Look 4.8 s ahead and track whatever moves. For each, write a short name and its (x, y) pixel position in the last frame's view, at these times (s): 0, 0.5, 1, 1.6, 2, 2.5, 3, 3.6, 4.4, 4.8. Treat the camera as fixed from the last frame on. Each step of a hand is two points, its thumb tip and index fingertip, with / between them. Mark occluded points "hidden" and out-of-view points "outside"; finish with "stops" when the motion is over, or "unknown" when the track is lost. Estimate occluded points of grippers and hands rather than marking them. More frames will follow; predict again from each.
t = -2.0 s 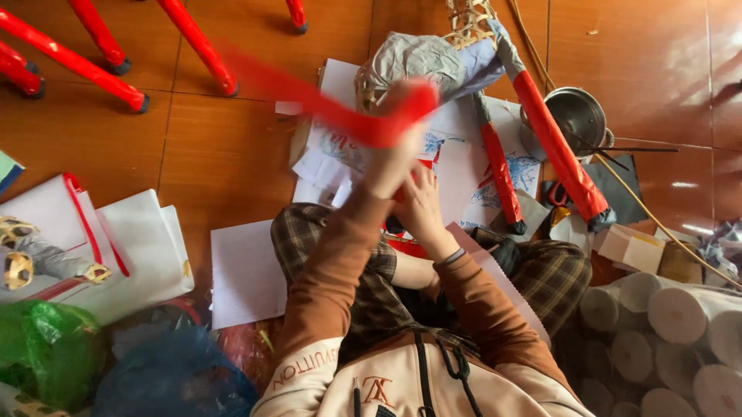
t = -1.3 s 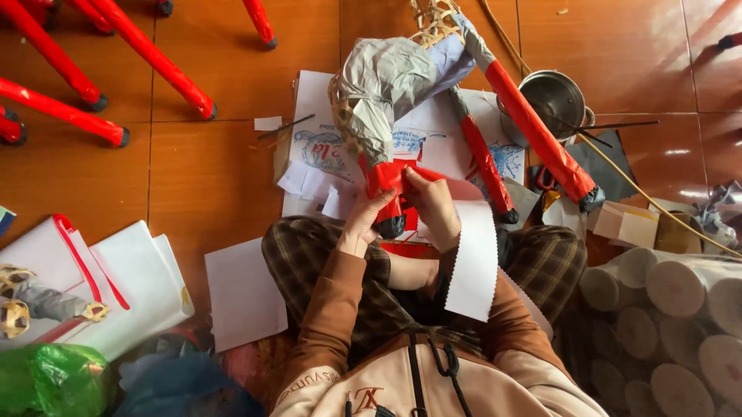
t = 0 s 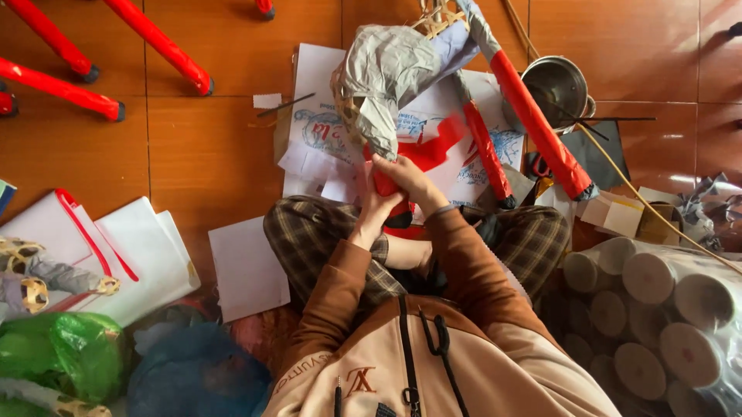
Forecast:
red paper strip with white back: (429, 151) (319, 176) (461, 98) (470, 149) (429, 153) (423, 165) (335, 150) (423, 120) (401, 141) (381, 143)
left hand: (413, 189)/(377, 157) (304, 163)/(258, 155) (458, 153)/(464, 93) (405, 158)/(387, 153) (417, 165)/(389, 154) (408, 167)/(373, 141) (329, 145)/(295, 130) (380, 128)/(339, 99) (411, 155)/(382, 143) (407, 147)/(370, 127)
right hand: (369, 159)/(373, 167) (376, 158)/(372, 161) (398, 156)/(403, 146) (417, 149)/(420, 145) (476, 147)/(471, 148) (379, 145)/(386, 160) (385, 123)/(369, 143) (406, 132)/(406, 130) (458, 133)/(469, 122) (379, 122)/(385, 125)

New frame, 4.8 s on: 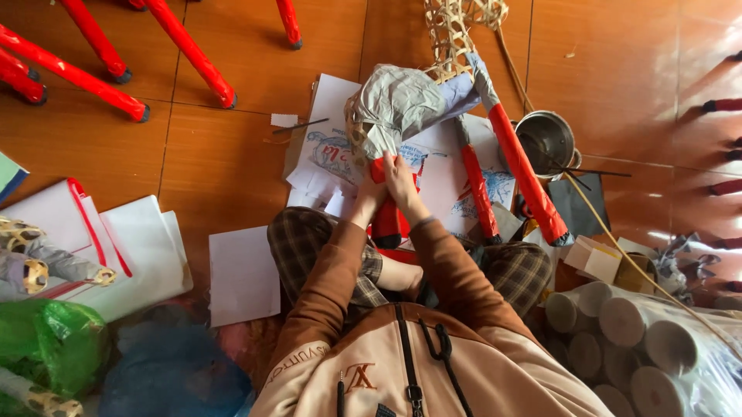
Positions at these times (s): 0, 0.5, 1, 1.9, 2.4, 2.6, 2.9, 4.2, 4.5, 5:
woven bamboo horse frame with red legs: (403, 110) (393, 106) (401, 108) (408, 113) (406, 115) (410, 116) (409, 117) (367, 45) stops
left hand: (404, 176)/(372, 154) (352, 168)/(335, 171) (354, 146)/(355, 150) (365, 150)/(335, 132) (357, 148)/(337, 123) (353, 151)/(332, 124) (349, 148)/(326, 124) (333, 172)/(321, 149) (330, 176)/(312, 141) (338, 171)/(313, 146)
right hand: (381, 151)/(386, 154) (377, 137)/(369, 152) (383, 170)/(391, 162) (375, 180)/(380, 171) (374, 179)/(380, 171) (375, 180)/(381, 173) (367, 198)/(384, 181) (401, 186)/(408, 147) (396, 191)/(409, 150) (411, 194)/(415, 150)

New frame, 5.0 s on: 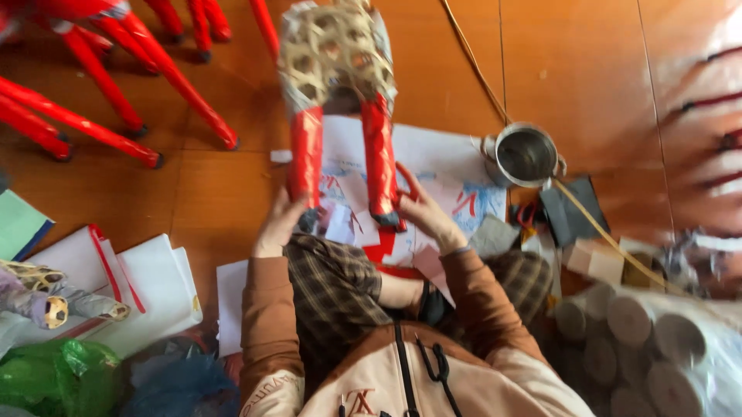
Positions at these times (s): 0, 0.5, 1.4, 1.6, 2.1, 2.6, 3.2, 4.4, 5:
long red and white paper strip with zigzag edge: (431, 269) (443, 287) (426, 293) (426, 291) (452, 304) (510, 286) (499, 290) (454, 289) (470, 305)
left hand: (323, 182)/(304, 165) (341, 234)/(360, 246) (386, 253)/(378, 249) (396, 251)/(389, 223) (432, 277)/(433, 270) (454, 219)/(456, 222) (468, 185)/(465, 190) (434, 244)/(435, 244) (425, 246)/(422, 252)
right hand: (394, 200)/(397, 162) (435, 283)/(439, 257) (430, 281)/(432, 280) (429, 278)/(430, 280) (435, 272)/(434, 261) (513, 179)/(510, 162) (532, 136)/(530, 123) (433, 234)/(431, 242) (447, 236)/(446, 240)

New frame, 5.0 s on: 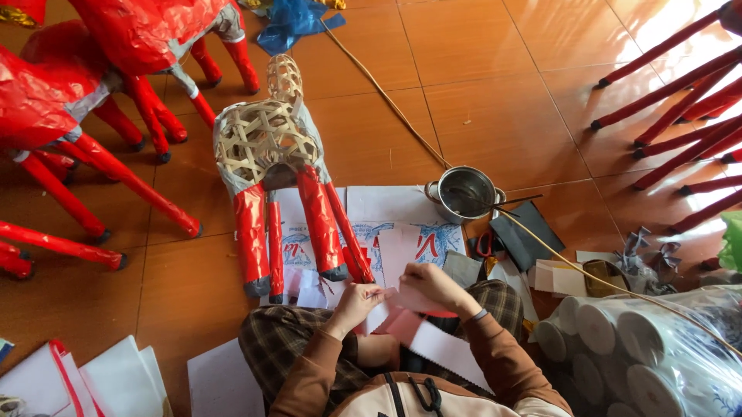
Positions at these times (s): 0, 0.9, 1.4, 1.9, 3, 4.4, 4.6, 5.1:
short red paper strip with white back: (420, 301) (392, 244) (394, 254) (390, 254) (382, 259) (383, 242) (383, 240) (381, 253)
thin dark glue brush: (506, 203) (506, 203) (506, 203) (489, 207) (393, 243) (417, 300) (415, 297) (402, 270)
left hand: (388, 294)/(387, 301) (399, 281)/(382, 260) (390, 285)/(382, 276) (397, 300)/(383, 279) (382, 296)/(381, 299) (384, 265)/(384, 264) (379, 258)/(377, 260) (378, 271)/(378, 273)
right hand: (406, 281)/(406, 285) (403, 221)/(406, 231) (485, 199)/(480, 193) (476, 224)/(477, 225) (419, 262)/(407, 254) (444, 325)/(439, 320) (441, 326)/(436, 328) (465, 317)/(458, 305)

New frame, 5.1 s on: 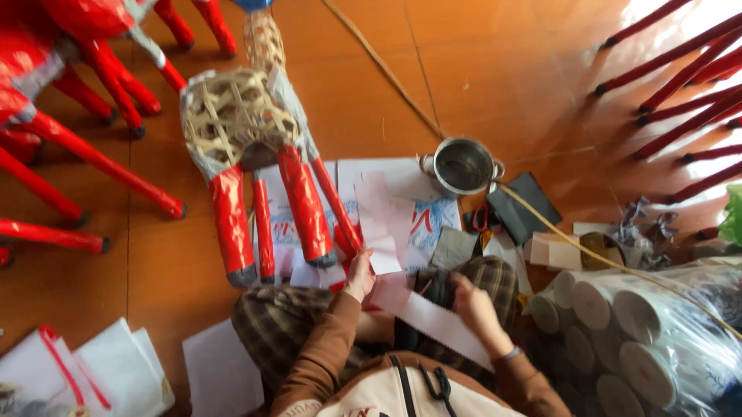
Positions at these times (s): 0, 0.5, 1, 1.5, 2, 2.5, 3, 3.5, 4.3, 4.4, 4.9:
woven bamboo horse frame with red legs: (243, 125) (243, 125) (243, 125) (243, 125) (243, 125) (250, 115) (285, 173) (291, 167) (280, 173) stops
short red paper strip with white back: (376, 226) (379, 240) (381, 246) (380, 235) (406, 214) (408, 224) (356, 224) (352, 219) (321, 222) (321, 220) (299, 216)
thin dark glue brush: (396, 246) (386, 223) (388, 237) (453, 178) (471, 147) stops
left hand: (372, 244)/(373, 247) (382, 281)/(375, 283) (379, 290)/(374, 288) (386, 282)/(383, 270) (407, 225)/(401, 217) (327, 210)/(312, 190) (334, 277)/(341, 256) (292, 218)/(322, 216) (282, 223)/(292, 222) (295, 214)/(305, 224) (308, 221)/(311, 224)
right hand: (460, 290)/(454, 278) (406, 244)/(396, 232) (414, 255)/(402, 243) (453, 194)/(449, 194) (413, 226)/(414, 225) (423, 228)/(424, 219) (367, 226)/(366, 215) (381, 219)/(378, 205) (348, 226)/(342, 219) (344, 223)/(337, 215) (321, 222)/(311, 219)

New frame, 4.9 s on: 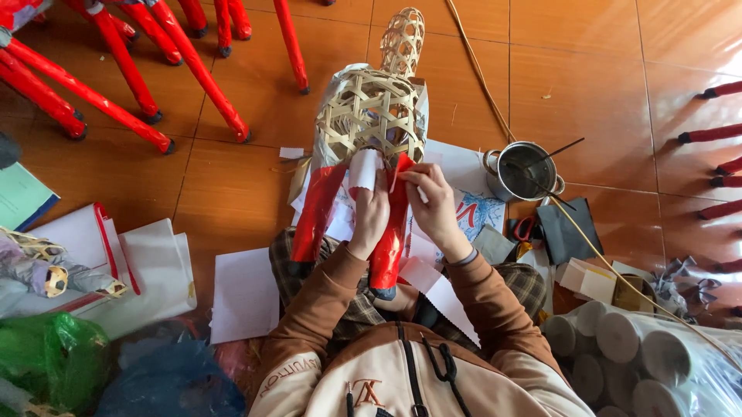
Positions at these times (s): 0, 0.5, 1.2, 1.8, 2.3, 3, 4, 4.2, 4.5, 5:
short red paper strip with white back: (385, 170) (371, 167) (430, 163) (421, 164) (405, 163) (402, 162) (397, 165) (392, 180) (391, 184) (398, 167)
left hand: (390, 178)/(388, 182) (382, 178)/(373, 172) (424, 170)/(435, 121) (413, 191)/(381, 157) (413, 188)/(377, 155) (418, 187)/(379, 151) (418, 185)/(384, 156) (422, 175)/(388, 146) (421, 204)/(383, 150) (396, 250)/(361, 207)
right hand: (407, 181)/(400, 175) (388, 179)/(393, 181) (398, 178)/(399, 176) (423, 166)/(423, 163) (419, 146)/(416, 155) (423, 141)/(421, 142) (415, 125)/(416, 118) (373, 163)/(406, 97) (379, 155)/(411, 108) (388, 164)/(439, 108)

